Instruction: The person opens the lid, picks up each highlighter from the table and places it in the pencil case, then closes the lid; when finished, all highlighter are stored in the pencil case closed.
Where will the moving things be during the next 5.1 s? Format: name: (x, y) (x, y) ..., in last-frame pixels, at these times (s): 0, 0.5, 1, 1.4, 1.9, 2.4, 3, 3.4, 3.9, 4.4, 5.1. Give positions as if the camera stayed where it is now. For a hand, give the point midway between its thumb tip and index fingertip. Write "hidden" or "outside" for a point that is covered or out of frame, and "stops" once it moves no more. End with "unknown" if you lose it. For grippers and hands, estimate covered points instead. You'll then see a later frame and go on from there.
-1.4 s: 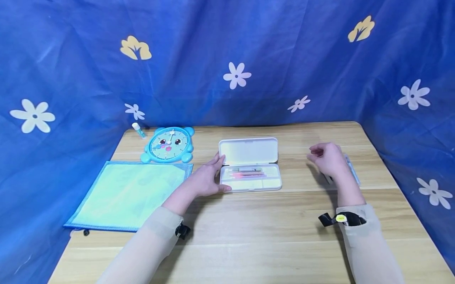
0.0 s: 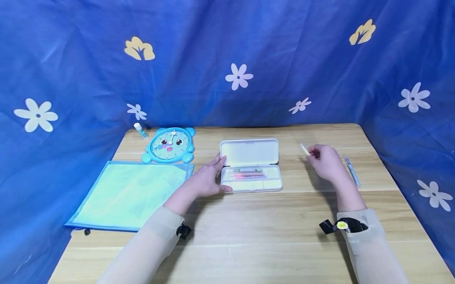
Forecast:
yellow highlighter: (311, 156) (295, 152) (272, 152) (256, 159) (245, 166) stops
right hand: (297, 155) (280, 150) (257, 152) (238, 159) (229, 165) (228, 169) (232, 167) (251, 159) (288, 155) (317, 160) (318, 169)

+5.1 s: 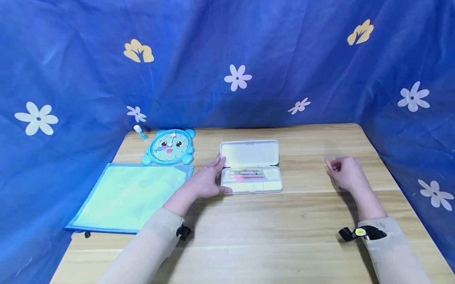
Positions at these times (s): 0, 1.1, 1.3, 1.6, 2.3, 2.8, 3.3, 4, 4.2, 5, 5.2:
peach-pink highlighter: (332, 170) (306, 157) (295, 154) (280, 157) (247, 177) (242, 187) (242, 189) stops
right hand: (318, 169) (291, 155) (281, 154) (266, 157) (235, 178) (229, 188) (229, 187) (252, 172) (265, 165) (315, 154) (323, 155)

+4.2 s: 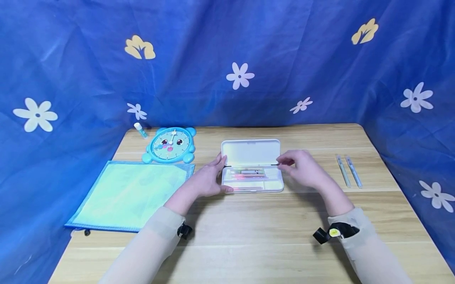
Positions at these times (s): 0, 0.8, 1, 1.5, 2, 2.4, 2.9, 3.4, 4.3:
green highlighter: (343, 170) (343, 170) (343, 170) (343, 170) (343, 169) (342, 164) (331, 158) (308, 157) (258, 169)
right hand: (267, 164) (316, 154) (325, 155) (331, 166) (329, 167) (328, 164) (317, 158) (292, 157) (243, 170)

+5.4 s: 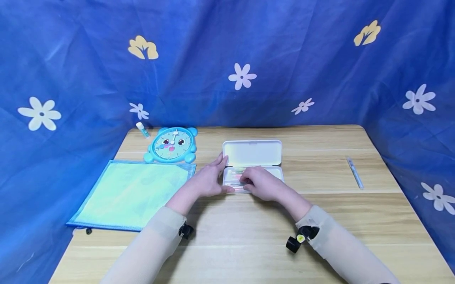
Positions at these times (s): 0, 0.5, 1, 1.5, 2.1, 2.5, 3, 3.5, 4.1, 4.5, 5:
blue highlighter: (355, 174) (355, 174) (355, 174) (356, 173) (356, 172) (354, 169) (348, 162) (322, 161) (289, 160) (271, 168) (251, 179)
right hand: (231, 185) (246, 175) (282, 165) (323, 160) (344, 166) (342, 167) (332, 160) (306, 159) (273, 160) (255, 168) (235, 180)

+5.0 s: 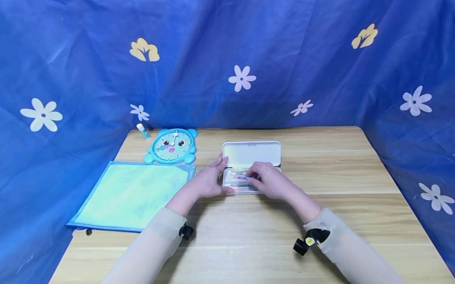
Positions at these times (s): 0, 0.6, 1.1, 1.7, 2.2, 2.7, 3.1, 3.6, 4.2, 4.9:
blue highlighter: (250, 179) (244, 187) stops
right hand: (234, 180) (227, 187) (228, 186) (248, 166) (270, 145) (270, 145) (266, 147) (266, 148) (266, 150) (269, 156)

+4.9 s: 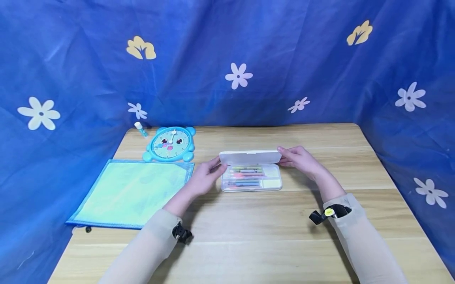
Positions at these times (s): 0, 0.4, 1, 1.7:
left hand: (212, 160) (210, 159) (215, 167) (217, 175)
right hand: (266, 153) (266, 155) (265, 166) (264, 174)

